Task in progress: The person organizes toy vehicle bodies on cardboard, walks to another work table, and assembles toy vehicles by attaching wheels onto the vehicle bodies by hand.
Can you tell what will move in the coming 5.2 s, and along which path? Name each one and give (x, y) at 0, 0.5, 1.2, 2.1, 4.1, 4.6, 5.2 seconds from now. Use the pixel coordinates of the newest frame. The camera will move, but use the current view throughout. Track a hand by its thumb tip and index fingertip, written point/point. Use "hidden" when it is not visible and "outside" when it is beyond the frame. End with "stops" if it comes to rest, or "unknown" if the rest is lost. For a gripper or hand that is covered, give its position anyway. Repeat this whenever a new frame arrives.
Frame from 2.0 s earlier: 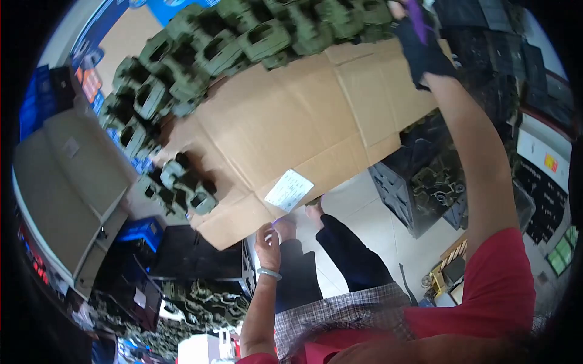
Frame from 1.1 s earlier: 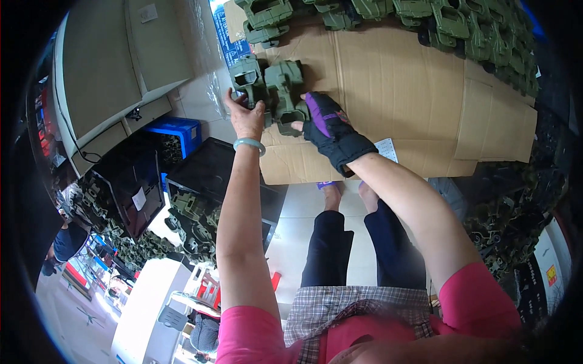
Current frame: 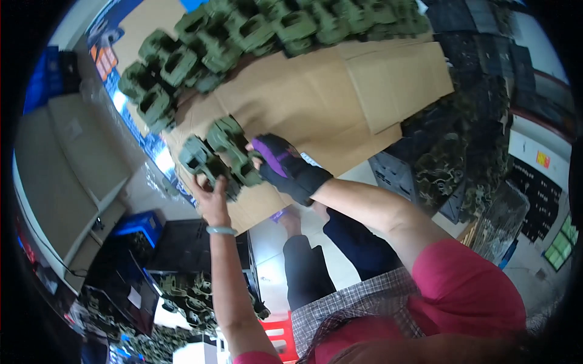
green toy vehicle with wheels: (208, 167) (375, 123) (420, 0) (412, 9) hidden hidden hidden
green toy vehicle with wheels: (235, 150) (401, 98) (416, 5) (408, 18) hidden hidden hidden
left hand: (220, 176)/(196, 172) (364, 153)/(321, 113) (408, 20)/outside (414, 36)/(416, 26) (355, 324)/(352, 321) (333, 338)/(330, 334) (284, 361)/(283, 359)
right hand: (258, 158)/(253, 147) (415, 113)/(414, 103) (424, 12)/(420, 7) (408, 43)/(409, 34) (368, 284)/(362, 269) (301, 362)/(295, 354) (228, 358)/(223, 351)

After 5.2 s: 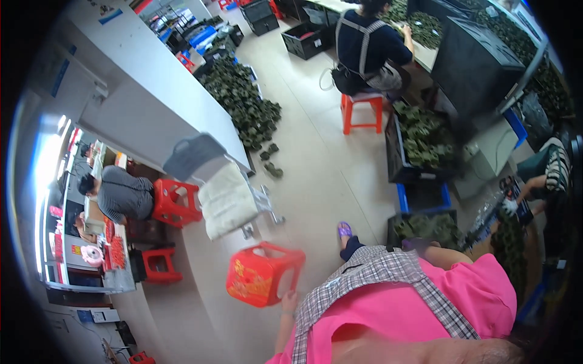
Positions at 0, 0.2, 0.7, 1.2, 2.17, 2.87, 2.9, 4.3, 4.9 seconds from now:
left hand: (295, 295)/(293, 292) (279, 265)/(278, 264) (254, 167)/(254, 168) (255, 104)/(255, 105) (279, 40)/(280, 41) (306, 27)/(306, 29) (309, 25)/(310, 27) (336, 9)/(342, 6) (343, 7)/(348, 7)
right hand: (404, 251)/(404, 245) (373, 202)/(371, 198) (332, 127)/(332, 127) (335, 95)/(338, 95) (317, 20)/(322, 21) (374, 5)/(385, 5) (374, 5)/(385, 5) (361, 1)/(364, 1) (352, 10)/(356, 9)

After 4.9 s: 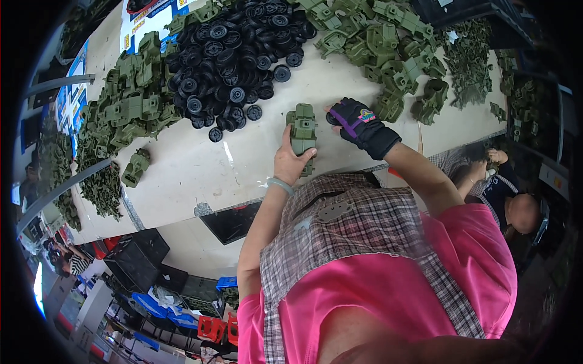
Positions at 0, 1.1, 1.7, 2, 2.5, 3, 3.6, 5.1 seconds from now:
green toy vehicle body: (302, 135) (304, 144) (302, 138) (309, 145) (309, 148) (308, 147) (306, 151) (303, 137)
black toy wheel: (333, 117) (320, 162) (324, 132) (324, 136) (318, 137) hidden hidden (325, 160)
left hand: (315, 151)/(288, 125) (301, 164)/(289, 124) (301, 157)/(286, 135) (306, 157)/(298, 139) (308, 159)/(300, 139) (311, 157)/(298, 143) (313, 158)/(299, 147) (324, 152)/(298, 138)
right hand: (337, 127)/(332, 111) (326, 167)/(318, 151) (328, 143)/(319, 124) (329, 146)/(317, 129) (325, 147)/(313, 132) (300, 137)/(293, 125) (303, 146)/(295, 137) (312, 127)/(315, 125)

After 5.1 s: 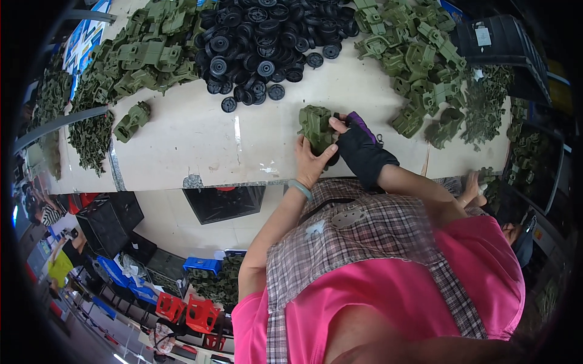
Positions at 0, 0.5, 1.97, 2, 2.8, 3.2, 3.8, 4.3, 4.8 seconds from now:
green toy vehicle body: (316, 130) (319, 130) (324, 130) (323, 133) (322, 133) (325, 142) (296, 128) (324, 144) (327, 141)
black toy wheel: (332, 158) (327, 164) (335, 164) (335, 164) (338, 164) (313, 165) hidden hidden hidden
black toy wheel: (340, 120) (340, 121) hidden hidden hidden (315, 121) hidden hidden hidden
black toy wheel: hidden hidden hidden hidden hidden hidden (334, 91) (346, 134) (339, 136)
left hand: (335, 150)/(311, 130) (330, 148)/(306, 133) (337, 148)/(314, 139) (337, 148)/(315, 138) (336, 149)/(315, 138) (323, 150)/(318, 144) (308, 148)/(286, 123) (310, 154)/(312, 128) (309, 143)/(310, 134)
right hand: (333, 121)/(335, 120) (340, 131)/(339, 111) (329, 114)/(317, 93) (321, 116)/(308, 100) (310, 92)/(315, 84) (326, 58)/(336, 48) (339, 103)/(338, 90) (353, 142)/(344, 123) (344, 136)/(335, 118)

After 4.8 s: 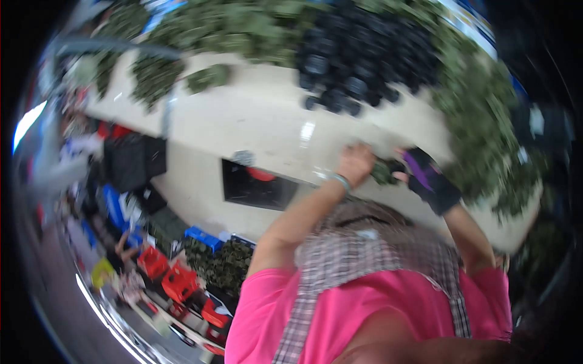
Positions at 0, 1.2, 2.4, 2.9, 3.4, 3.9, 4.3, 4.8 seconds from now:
green toy vehicle body: (383, 170) (370, 166) (372, 161) (372, 157) (379, 170) (380, 166) (371, 167) (359, 170)
black toy wheel: (397, 169) (373, 192) (376, 195) hidden hidden hidden hidden (363, 198)
black toy wheel: hidden hidden (396, 152) (381, 152) hidden hidden hidden (378, 158)
left hand: (366, 165)/(369, 158) (359, 155)/(377, 135) (379, 179)/(360, 147) (380, 176)/(361, 147) (390, 175)/(374, 158) (392, 174)/(375, 146) (387, 175)/(371, 142) (353, 170)/(361, 155)
right hand: (402, 171)/(400, 153) (399, 141)/(401, 137) (398, 150)/(397, 147) (384, 153)/(383, 144) (368, 152)/(359, 146) (366, 148)/(361, 141) (366, 139)/(366, 132) (386, 138)/(374, 138)

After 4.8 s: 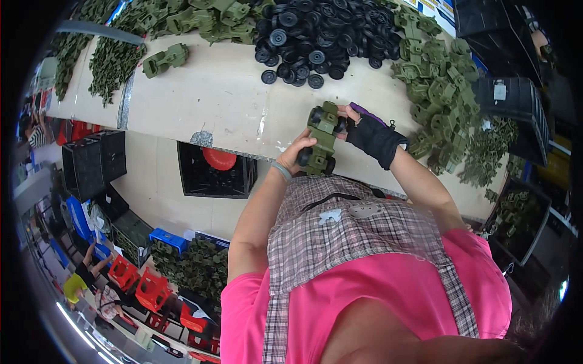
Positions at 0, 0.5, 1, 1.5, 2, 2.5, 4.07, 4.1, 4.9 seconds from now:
green toy vehicle body: (322, 138) (211, 89) (211, 87) (206, 100) stops
black toy wheel: (329, 166) (290, 149) (251, 133) (217, 120) (217, 120) (217, 120) hidden hidden hidden
black toy wheel: (341, 125) (224, 86) (223, 83) (219, 84) (219, 84) (219, 84) hidden hidden hidden
green toy vehicle body: hidden hidden hidden (436, 105) (349, 134) (303, 118) (327, 108) stops
left hand: (316, 138)/(322, 127) (227, 114)/(204, 86) (222, 107)/(209, 80) (335, 127)/(341, 98) (337, 143)/(340, 110) (302, 136)/(286, 107) (322, 127)/(310, 105) stops
right hand: (347, 106)/(335, 109) (365, 137)/(361, 126) (439, 89)/(452, 79) (435, 108)/(438, 94) (387, 126)/(385, 111) (341, 79)/(349, 64) (339, 89)/(342, 86) (339, 90)/(341, 86) (337, 94)/(337, 89)

